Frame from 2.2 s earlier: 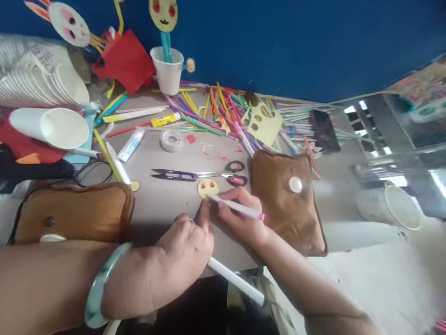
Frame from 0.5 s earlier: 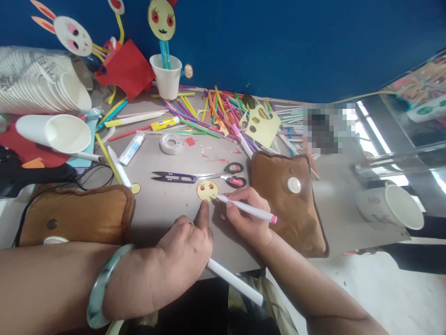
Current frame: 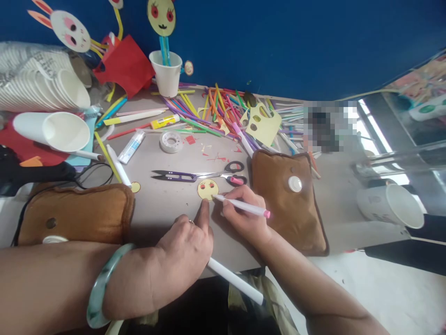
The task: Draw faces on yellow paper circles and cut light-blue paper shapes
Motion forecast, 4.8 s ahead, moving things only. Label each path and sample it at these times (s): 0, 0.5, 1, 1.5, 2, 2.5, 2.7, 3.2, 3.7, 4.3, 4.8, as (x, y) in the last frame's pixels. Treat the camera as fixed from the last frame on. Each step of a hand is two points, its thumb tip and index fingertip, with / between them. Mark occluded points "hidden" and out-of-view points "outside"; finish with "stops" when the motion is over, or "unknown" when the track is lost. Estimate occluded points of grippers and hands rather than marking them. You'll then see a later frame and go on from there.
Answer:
right hand: (227, 199)/(228, 203) (227, 198)/(228, 202) (235, 196)/(236, 199) (226, 203)/(228, 204) stops

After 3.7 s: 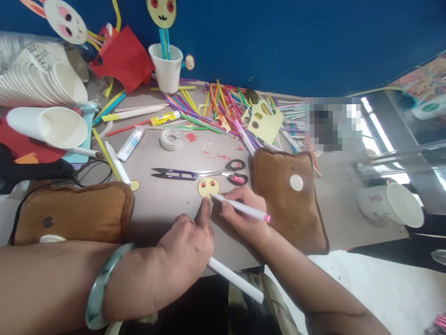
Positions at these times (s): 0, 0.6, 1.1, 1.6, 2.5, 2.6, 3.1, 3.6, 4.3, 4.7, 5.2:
white marker with pink end: (242, 207) (240, 207) (242, 208) (244, 208) (242, 207) (242, 208) (248, 210) (253, 209) (235, 206) (234, 205) (252, 202)
right hand: (225, 200)/(227, 205) (225, 201)/(226, 205) (226, 201)/(227, 205) (228, 200)/(231, 205) (225, 200)/(227, 204) (225, 200)/(227, 204) (230, 199)/(234, 201) (234, 197)/(238, 200) (223, 201)/(224, 201) (222, 200)/(221, 202) (239, 194)/(239, 199)

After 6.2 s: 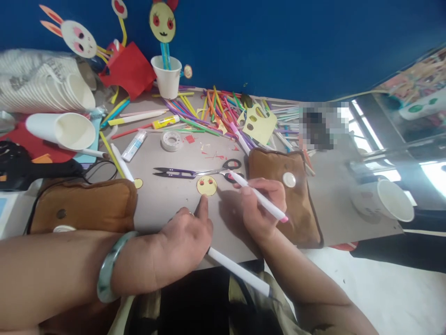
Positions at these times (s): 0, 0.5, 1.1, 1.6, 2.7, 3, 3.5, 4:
white marker with pink end: (257, 196) (293, 216) (253, 173) (239, 161) (259, 168) (251, 168) (241, 160) (241, 160)
white marker with black end: (240, 272) (237, 251) (239, 253) (240, 256) (238, 253) (239, 248) (242, 257) (257, 260)
left hand: (194, 231)/(200, 221) (213, 244)/(198, 223) (213, 243)/(198, 225) (212, 245)/(199, 223) (213, 243)/(198, 222) (213, 247)/(199, 223) (216, 247)/(201, 223) (212, 240)/(195, 223)
right hand: (244, 187)/(250, 186) (283, 210)/(285, 209) (243, 174)/(243, 178) (235, 168)/(236, 172) (249, 168)/(247, 173) (254, 162)/(241, 160) (234, 279)/(217, 254) (240, 262)/(230, 257)

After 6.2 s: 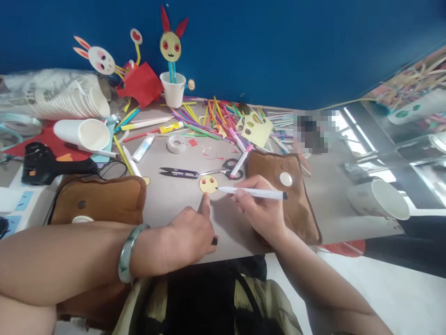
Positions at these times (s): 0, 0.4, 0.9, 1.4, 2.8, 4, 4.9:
white marker with black end: (252, 193) (242, 192) (238, 195) (237, 194) (235, 194) (239, 194) (240, 193)
black marker cap: (214, 241) (218, 246) stops
left hand: (208, 240)/(200, 231) (217, 243)/(202, 226) (216, 243)/(205, 226) (213, 239)/(210, 221) (215, 242)/(204, 224) (214, 241)/(204, 223) (215, 243)/(205, 220)
right hand: (237, 189)/(238, 191) (227, 188)/(228, 190) (221, 192)/(224, 193) (220, 191)/(222, 193) (221, 191)/(223, 193) (224, 190)/(227, 193) (225, 189)/(228, 193)

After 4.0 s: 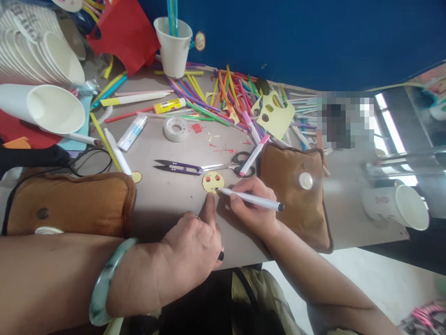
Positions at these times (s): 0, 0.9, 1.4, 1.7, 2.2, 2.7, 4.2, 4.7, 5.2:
white marker with black end: (252, 199) (253, 199) (251, 199) (252, 199) (264, 192) (252, 198) (260, 190) (269, 193) (266, 195)
black marker cap: (221, 256) (221, 256) (221, 255) (221, 255) (218, 254) (219, 254) (216, 248) stops
left hand: (215, 246)/(204, 224) (216, 248)/(205, 221) (214, 243)/(205, 221) (216, 247)/(205, 222) (214, 250)/(200, 230) (214, 248)/(202, 226) (212, 245)/(209, 222) (214, 239)/(212, 214) (216, 242)/(212, 215)
right hand: (232, 192)/(235, 196) (233, 192)/(237, 196) (231, 193)/(235, 197) (233, 192)/(237, 196) (247, 184)/(251, 189) (234, 191)/(237, 196) (244, 183)/(248, 189) (251, 185)/(254, 190) (249, 189)/(252, 192)

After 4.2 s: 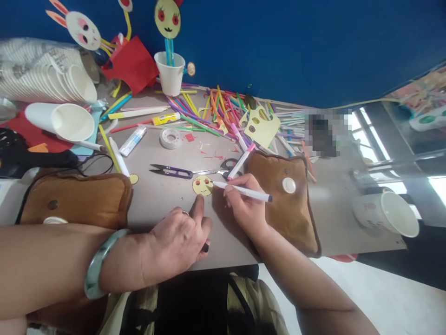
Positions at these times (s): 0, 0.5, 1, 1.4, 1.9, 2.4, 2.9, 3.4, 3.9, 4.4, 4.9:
white marker with black end: (242, 191) (249, 193) (247, 195) (246, 196) (272, 197) (257, 216) (247, 217) (239, 222) (323, 218) (236, 162) (226, 159)
black marker cap: (205, 248) (206, 243) (207, 246) (207, 245) (210, 232) (207, 221) (204, 218) (202, 212) (257, 217) (230, 182) (219, 167)
left hand: (202, 245)/(199, 223) (203, 239)/(202, 215) (204, 241)/(202, 216) (205, 241)/(202, 216) (216, 233)/(197, 241) (214, 225)/(195, 235) (213, 219)/(201, 223) (212, 214)/(202, 215) (193, 212)/(192, 201) (192, 186)/(194, 181) (192, 187)/(197, 191)
right hand: (228, 185)/(232, 190) (234, 186)/(237, 191) (232, 190)/(234, 192) (232, 190)/(234, 193) (259, 193)/(260, 198) (242, 217)/(245, 217) (231, 223)/(233, 222) (218, 234)/(223, 227) (295, 212)/(283, 212) (236, 160)/(230, 160) (230, 161)/(226, 158)

